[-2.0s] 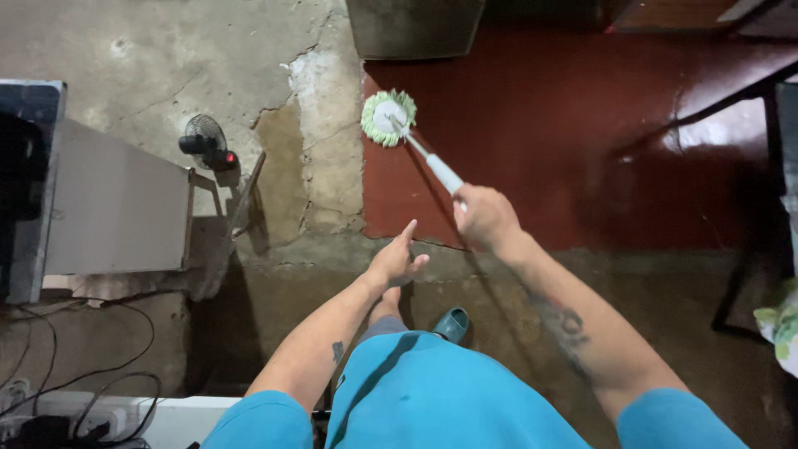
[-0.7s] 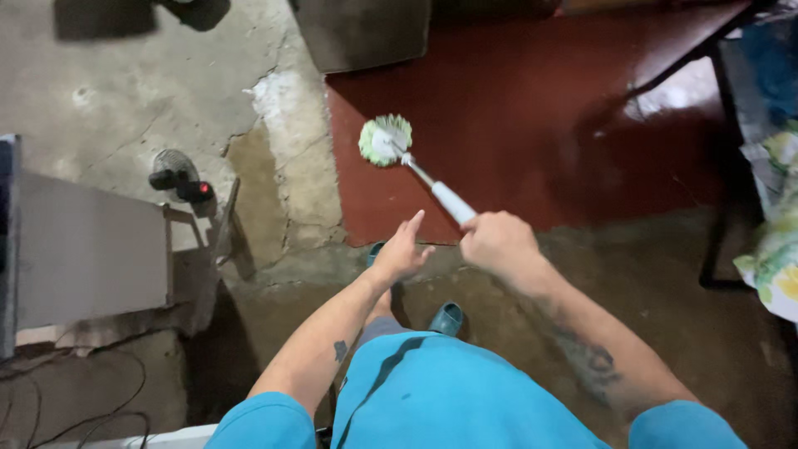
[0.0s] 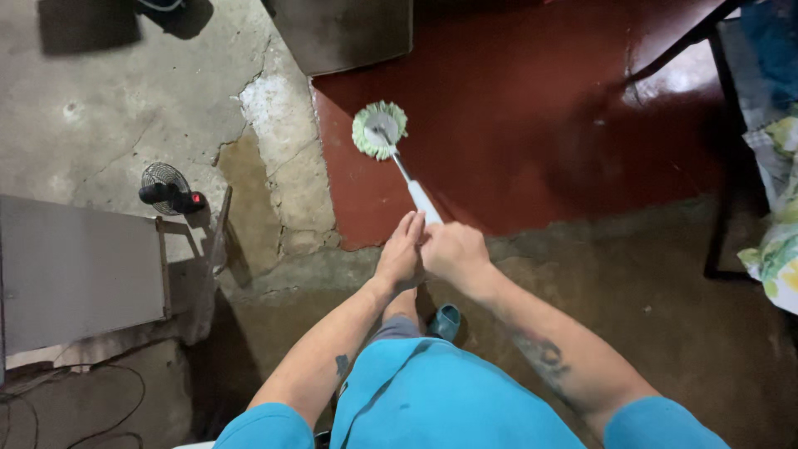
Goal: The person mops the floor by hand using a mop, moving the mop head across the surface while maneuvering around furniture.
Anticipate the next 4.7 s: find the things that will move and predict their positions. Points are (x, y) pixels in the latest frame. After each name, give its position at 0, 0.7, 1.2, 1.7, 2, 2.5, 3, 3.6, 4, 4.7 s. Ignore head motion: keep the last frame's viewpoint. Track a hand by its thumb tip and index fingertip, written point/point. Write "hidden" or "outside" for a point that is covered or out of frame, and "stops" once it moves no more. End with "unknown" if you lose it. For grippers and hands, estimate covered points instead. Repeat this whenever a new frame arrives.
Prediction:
spin mop with white handle and green-white round head: (401, 168) (381, 86) (400, 126) (392, 91) (376, 42) (344, 26) (339, 21) (337, 20) (359, 40) (392, 156)
left hand: (421, 255)/(420, 209) (403, 206)/(381, 162) (443, 187)/(456, 155) (438, 138)/(435, 138) (416, 84)/(417, 86) (406, 38)/(407, 25) (406, 23)/(405, 15) (400, 25)/(399, 19) (411, 82)/(410, 75) (449, 209)/(447, 207)
right hand: (425, 241)/(423, 239) (422, 140)/(416, 131) (443, 200)/(439, 197) (421, 144)/(419, 146) (391, 75)/(390, 80) (362, 11)/(370, 13) outside (357, 3)/(363, 7) (381, 65)/(379, 65) (449, 219)/(446, 203)

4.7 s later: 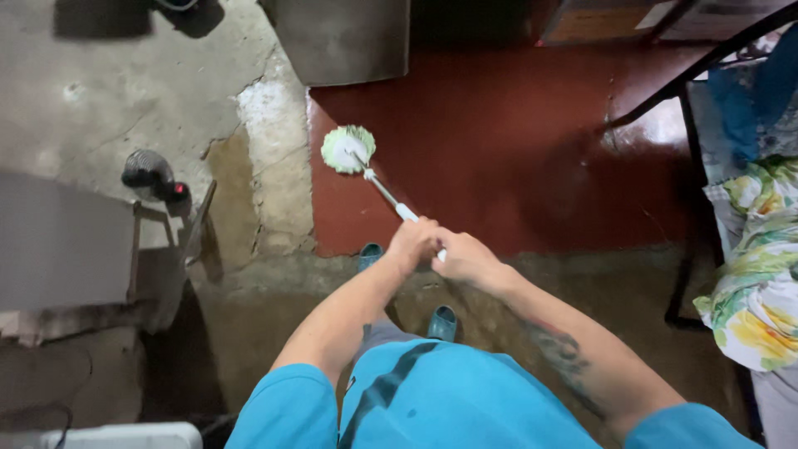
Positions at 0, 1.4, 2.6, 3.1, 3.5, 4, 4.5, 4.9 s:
spin mop with white handle and green-white round head: (383, 190) (380, 311) (320, 296) (314, 333) (275, 332) (297, 351) (320, 385) (276, 383)
left hand: (434, 245)/(431, 243) (474, 341)/(465, 339) (406, 318)/(403, 313) (423, 354)/(416, 350) (366, 341)/(360, 334) (412, 347)/(400, 341) (433, 377)/(418, 371) (362, 383)/(351, 375)
right hand: (435, 260)/(433, 243) (487, 374)/(484, 364) (415, 347)/(407, 339) (433, 380)/(428, 374) (368, 367)/(363, 361) (411, 380)/(409, 375) (439, 407)/(431, 396) (367, 407)/(360, 404)

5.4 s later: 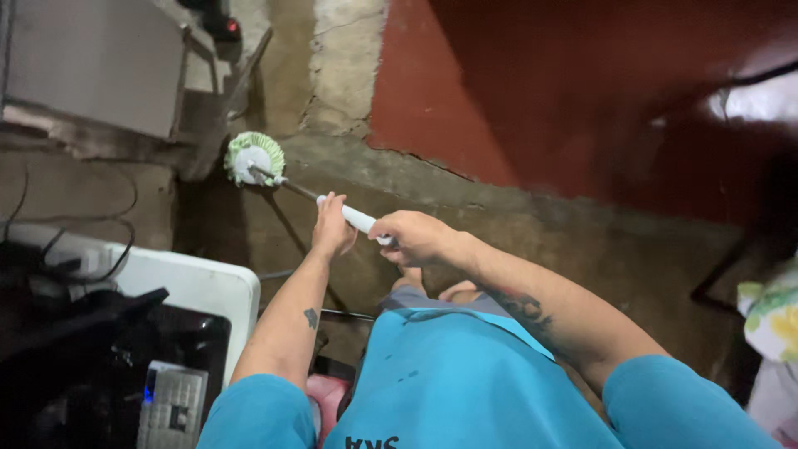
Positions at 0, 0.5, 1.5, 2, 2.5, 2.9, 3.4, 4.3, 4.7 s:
spin mop with white handle and green-white round head: (303, 191) (450, 199) (771, 291) (792, 293) (764, 317) (772, 301) outside outside outside
left hand: (352, 223)/(342, 196) (493, 233)/(500, 214) (604, 297)/(632, 265) (600, 271)/(618, 240) (601, 284)/(642, 273) (618, 265)/(643, 249) (608, 233)/(627, 217) (634, 267)/(656, 253) (624, 260)/(644, 244)
right hand: (387, 254)/(372, 239) (557, 266)/(563, 259) (671, 307)/(682, 302) (697, 294)/(702, 286) (658, 293)/(669, 295) (659, 300)/(662, 298) (742, 290)/(748, 291) (714, 289)/(720, 288) (711, 332)/(726, 333)

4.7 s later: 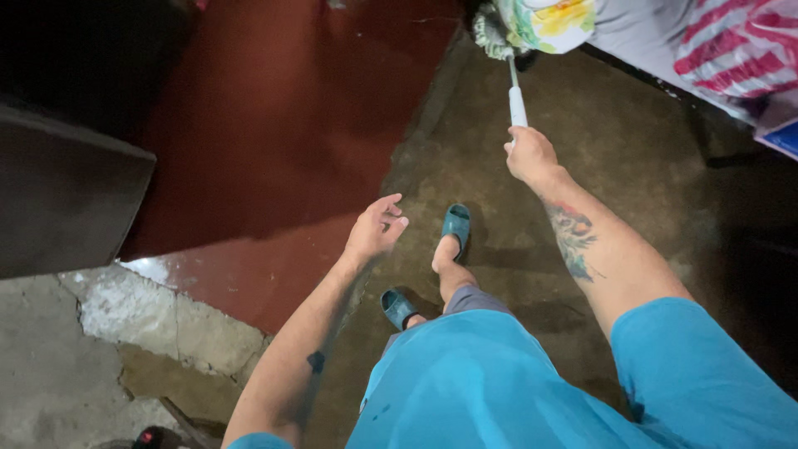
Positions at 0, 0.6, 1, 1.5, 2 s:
spin mop with white handle and green-white round head: (514, 77) (422, 177) (388, 231) (352, 216) (328, 179)
left hand: (404, 223)/(398, 198) (408, 233)/(397, 207) (398, 234)/(399, 212) (373, 216)/(359, 191) (351, 182)/(341, 176)
right hand: (503, 146)/(507, 131) (387, 231)/(390, 222) (399, 265)/(383, 250) (310, 210)/(328, 224) (277, 147)/(292, 154)

